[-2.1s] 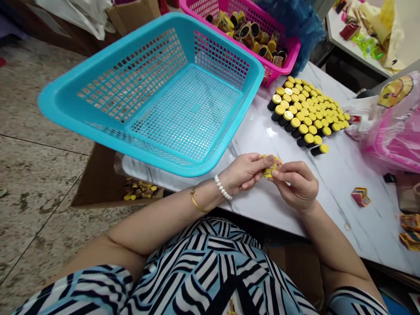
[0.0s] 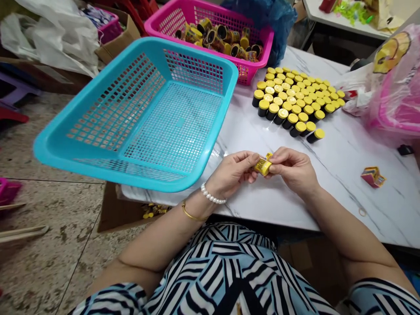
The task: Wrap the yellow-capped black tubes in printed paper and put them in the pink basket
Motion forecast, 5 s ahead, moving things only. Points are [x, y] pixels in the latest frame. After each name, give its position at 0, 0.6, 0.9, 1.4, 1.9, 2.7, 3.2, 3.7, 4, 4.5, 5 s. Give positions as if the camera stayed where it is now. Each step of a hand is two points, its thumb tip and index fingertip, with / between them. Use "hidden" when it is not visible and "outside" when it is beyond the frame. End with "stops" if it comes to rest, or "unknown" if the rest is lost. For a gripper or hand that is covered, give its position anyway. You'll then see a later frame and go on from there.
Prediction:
yellow-capped tube in printed wrapper: [262, 165] [258, 161] [259, 161] [258, 159] [279, 136] [276, 145] [270, 142] [260, 145] [223, 118] [109, 139] [362, 206]
blue plastic basket: [151, 116] [151, 116] [151, 116] [151, 116] [151, 116] [151, 116] [151, 116] [151, 116] [151, 116] [151, 92] [370, 191]
left hand: [263, 155]/[262, 163] [269, 165]/[263, 168] [272, 168]/[264, 176] [268, 172]/[265, 164] [290, 141]/[280, 132] [276, 134]/[268, 147] [280, 144]/[269, 156] [285, 155]/[274, 172] [298, 200]/[294, 193] unknown
right hand: [270, 169]/[274, 165] [265, 172]/[265, 159] [264, 177]/[267, 171] [266, 165]/[262, 153] [295, 153]/[295, 137] [278, 153]/[277, 143] [276, 153]/[274, 144] [268, 148]/[268, 140] [236, 110]/[249, 78] [268, 97]/[271, 107] [411, 199]/[397, 203]

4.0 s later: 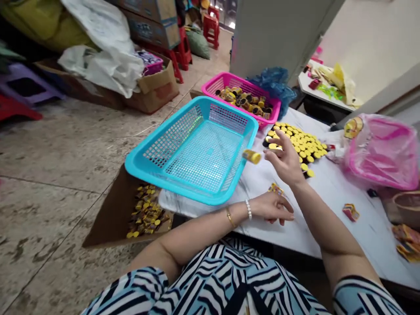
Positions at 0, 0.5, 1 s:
yellow-capped tube in printed wrapper: [251, 157] [201, 166] [345, 234]
blue plastic basket: [198, 150] [223, 142] [347, 220]
right hand: [262, 154]/[271, 136] [284, 151]/[284, 156] [377, 229]/[369, 233]

